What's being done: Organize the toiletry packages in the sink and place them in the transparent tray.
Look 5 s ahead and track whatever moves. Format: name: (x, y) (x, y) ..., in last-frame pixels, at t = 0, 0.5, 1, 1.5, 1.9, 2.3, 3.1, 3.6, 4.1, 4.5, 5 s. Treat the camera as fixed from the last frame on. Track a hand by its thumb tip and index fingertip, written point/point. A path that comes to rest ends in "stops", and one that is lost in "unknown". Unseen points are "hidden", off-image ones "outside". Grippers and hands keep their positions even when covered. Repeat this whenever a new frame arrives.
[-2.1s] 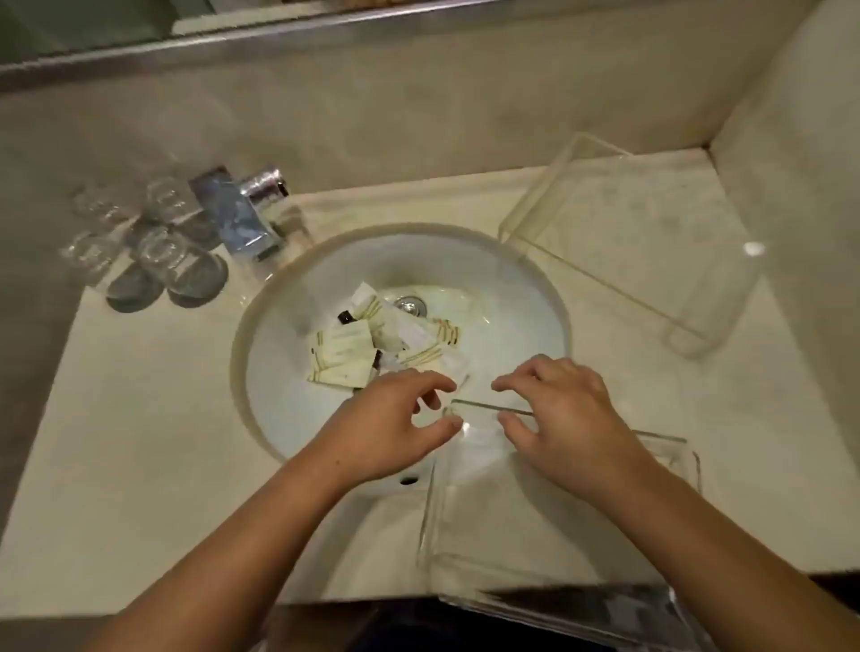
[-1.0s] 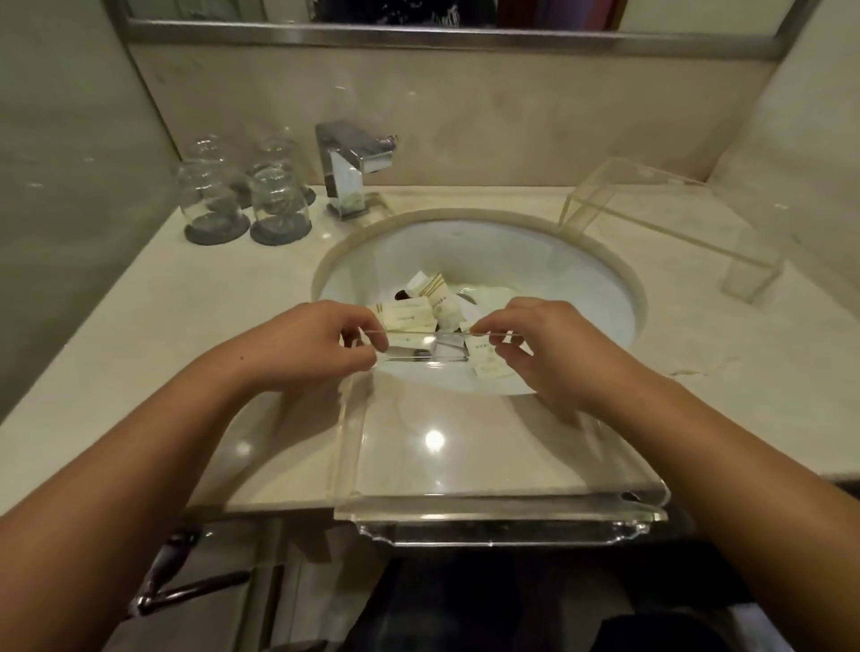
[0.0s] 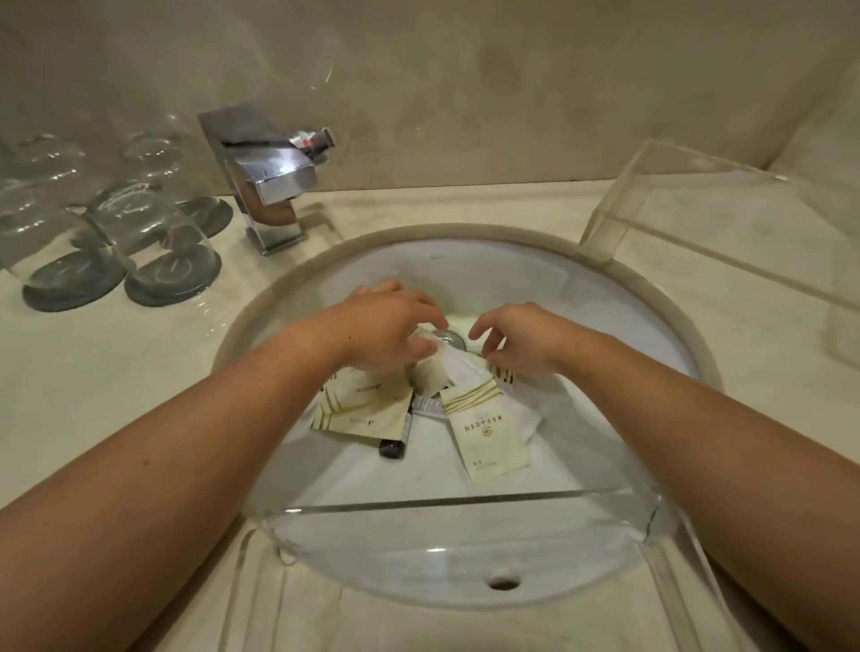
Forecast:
long yellow toiletry packet: (430, 368) (456, 358) (457, 341) (454, 344) (455, 355) (451, 355) (437, 373) (458, 446) (532, 521) (420, 574) (424, 605)
left hand: (440, 340)/(449, 323) (444, 330)/(437, 339) (437, 332)/(442, 320) (434, 354)/(430, 342) (433, 364)/(424, 350) (433, 365)/(421, 347) (420, 376)/(427, 319) (421, 492)/(429, 402) (326, 476)/(342, 378) (255, 537)/(328, 473) (315, 614)/(355, 521)
right hand: (493, 351)/(471, 338) (481, 385)/(472, 349) (483, 344)/(476, 336) (480, 354)/(469, 341) (482, 376)/(481, 356) (468, 370)/(476, 351) (513, 392)/(503, 357) (565, 470)/(544, 409) (478, 480)/(413, 428) (378, 607)/(349, 543) outside/(415, 539)

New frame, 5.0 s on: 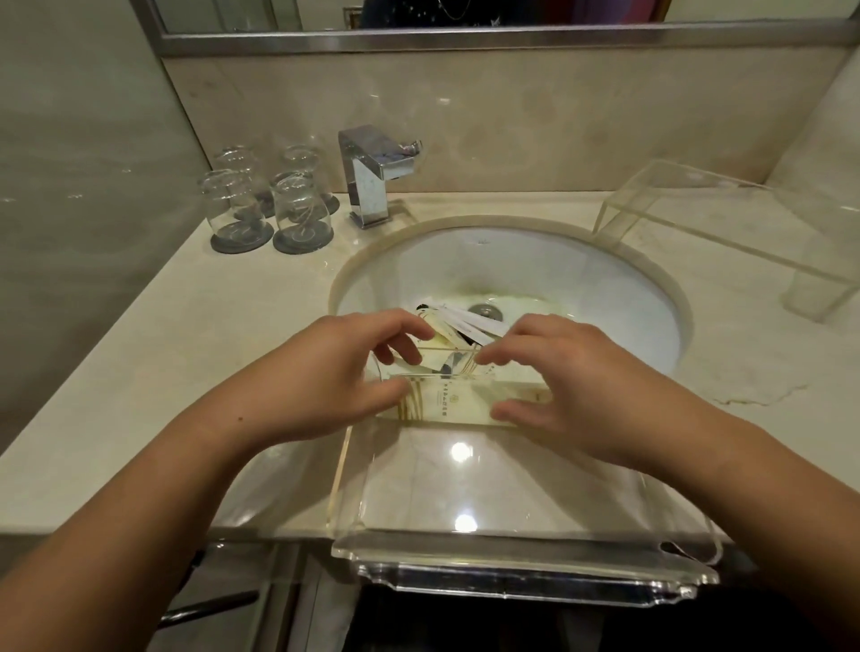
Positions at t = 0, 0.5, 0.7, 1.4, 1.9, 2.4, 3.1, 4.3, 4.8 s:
long yellow toiletry packet: (504, 342) (504, 342) (504, 342) (504, 342) (504, 342) (504, 342) (489, 344) (504, 255) (478, 272)
left hand: (409, 385)/(435, 336) (427, 418)/(455, 332) (424, 412)/(448, 330) (430, 315)/(446, 278) (462, 309)/(473, 304) (482, 324)/(488, 320) (467, 332)/(468, 340) (515, 273)/(519, 213) (511, 228)/(512, 197)
right hand: (488, 410)/(468, 355) (488, 414)/(472, 380) (484, 412)/(464, 378) (513, 324)/(502, 308) (532, 319)/(523, 302) (527, 322)/(507, 307) (503, 354)/(489, 314) (531, 221)/(529, 191) (514, 187)/(526, 157)

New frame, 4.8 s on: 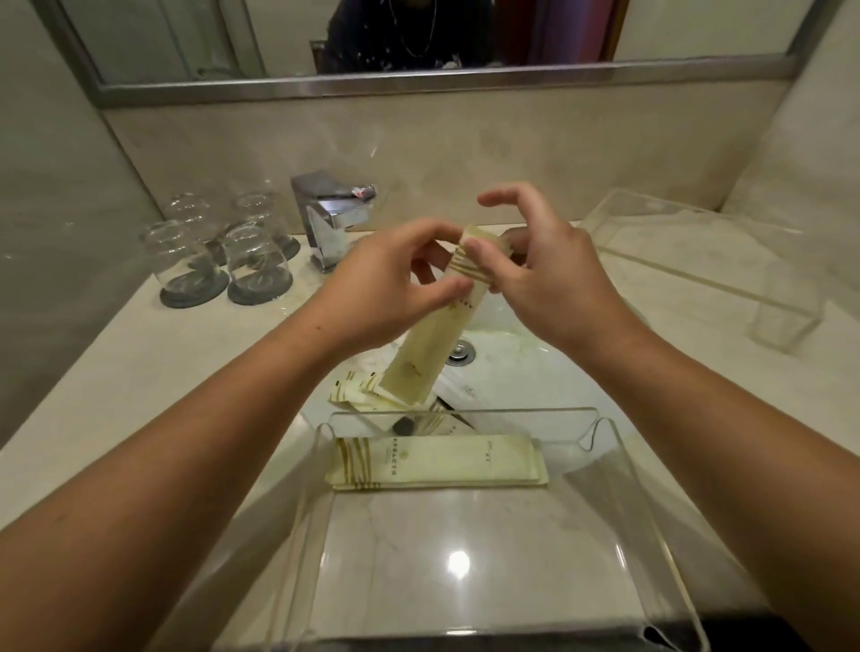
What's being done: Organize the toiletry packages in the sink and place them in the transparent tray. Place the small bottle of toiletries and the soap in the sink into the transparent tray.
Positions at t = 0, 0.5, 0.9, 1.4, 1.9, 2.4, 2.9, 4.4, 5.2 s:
long yellow toiletry packet: (441, 320) (447, 301) (431, 367) (421, 459) (421, 461) (420, 465) (433, 470) stops
long white toiletry packet: (433, 383) (433, 383) (433, 383) (433, 383) (433, 383) (433, 383) (433, 383) (463, 381) (490, 315)
long white toiletry packet: (456, 388) (456, 388) (456, 388) (456, 388) (456, 388) (456, 388) (456, 388) (453, 405) (439, 343)
left hand: (470, 282)/(469, 246) (438, 273)/(428, 197) (398, 376)/(394, 303) (363, 523)/(375, 455) (375, 506)/(386, 446) (377, 507)/(387, 444) (379, 351)/(389, 344) (417, 390)/(421, 375) (402, 327)/(399, 321)
right hand: (469, 239)/(481, 204) (421, 350)/(460, 236) (450, 422)/(433, 352) (430, 504)/(409, 460) (441, 510)/(425, 469) (437, 509)/(423, 460) (458, 362)/(452, 351) (484, 392)/(469, 362) (503, 342)/(487, 324)

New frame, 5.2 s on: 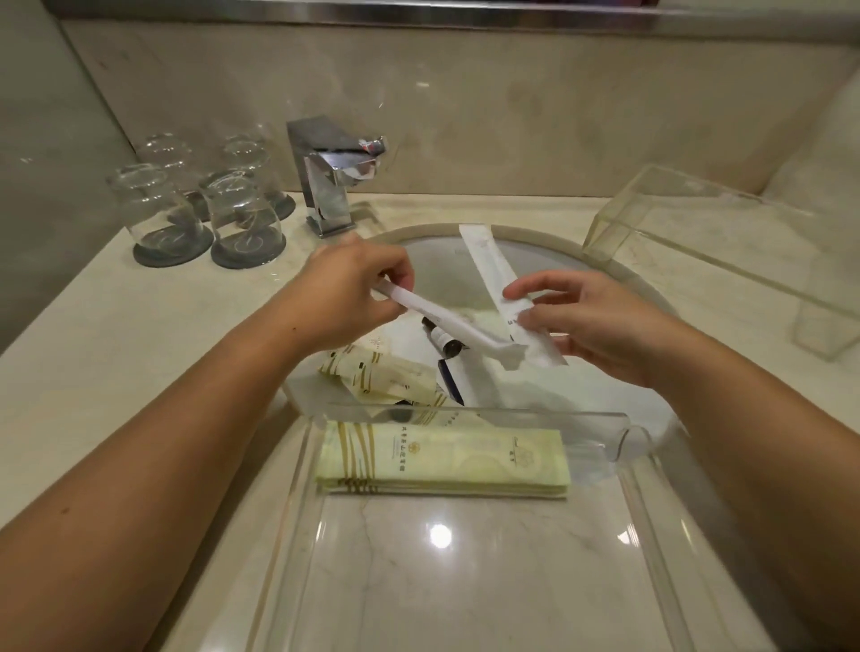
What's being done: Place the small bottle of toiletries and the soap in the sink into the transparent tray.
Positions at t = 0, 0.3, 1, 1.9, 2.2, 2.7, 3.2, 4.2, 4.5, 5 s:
long white toiletry packet: (508, 296) (536, 317) (506, 406) (434, 530) (471, 546) stops
long white toiletry packet: (450, 323) (428, 301) (438, 282) (433, 366) (459, 372) (534, 370) (507, 442) (449, 496) (447, 498) (485, 512)
left hand: (412, 303)/(410, 297) (384, 303)/(381, 296) (371, 333)/(364, 316) (363, 409)/(387, 383) (372, 421)/(390, 399) (445, 455)/(469, 426) (396, 460)/(418, 348) (397, 565)/(408, 502) (404, 568)/(412, 504) (365, 355)/(380, 339)
right hand: (519, 325)/(503, 305) (547, 297)/(524, 305) (531, 423)/(507, 394) (430, 556)/(403, 532) (496, 434)/(501, 422) (548, 387)/(517, 377) (466, 462)/(438, 419) (468, 556)/(445, 507) (467, 562)/(444, 511) (452, 370)/(438, 345)

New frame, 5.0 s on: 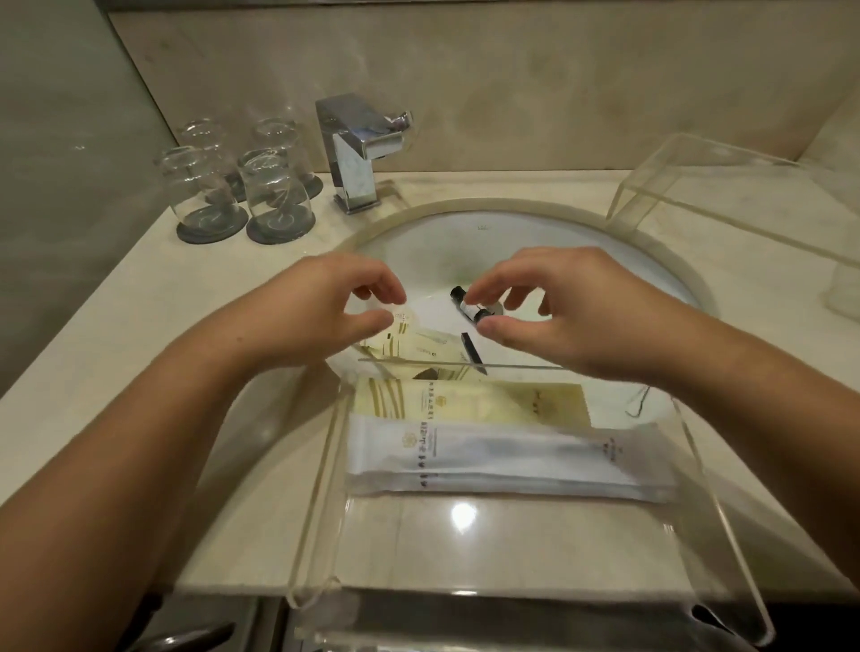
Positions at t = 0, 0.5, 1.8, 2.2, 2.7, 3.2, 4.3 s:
pair of square yellow sachets: (423, 347) (423, 347) (434, 298) (447, 263) (465, 325) (476, 419) (420, 534)
left hand: (393, 318)/(407, 303) (395, 353)/(421, 305) (418, 280)/(433, 266) (437, 233)/(449, 210) (461, 284)/(471, 261) (432, 430)/(458, 344) (389, 543)/(413, 493)
right hand: (478, 327)/(464, 304) (470, 346)/(455, 324) (471, 282)/(470, 289) (480, 244)/(474, 227) (492, 323)/(494, 278) (523, 401)/(498, 374) (451, 558)/(439, 498)

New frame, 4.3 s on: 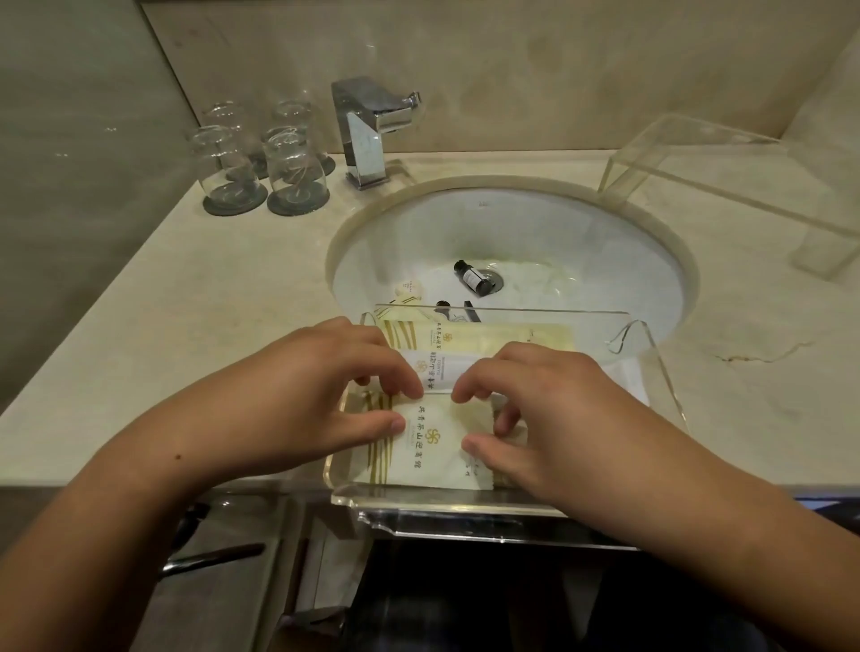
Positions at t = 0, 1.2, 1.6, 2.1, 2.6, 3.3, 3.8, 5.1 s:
small yellow sachet: (416, 303) (416, 303) (416, 303) (424, 300) (430, 259) (492, 205) (550, 296) (573, 452)
small yellow sachet: (471, 319) (471, 319) (471, 319) (477, 322) (486, 291) (522, 254) (564, 343) (569, 466)
left hand: (407, 432)/(425, 401) (412, 281)/(427, 274) (407, 329)/(437, 289) (426, 338)/(448, 287) (418, 272)/(424, 255) (488, 210)/(500, 167) (538, 299)/(551, 246) (530, 456)/(550, 396)
right hand: (457, 445)/(447, 401) (511, 274)/(496, 268) (499, 337)/(472, 323) (499, 352)/(481, 338) (512, 304)/(504, 288) (547, 215)/(552, 191) (594, 256)/(571, 252) (562, 468)/(538, 391)

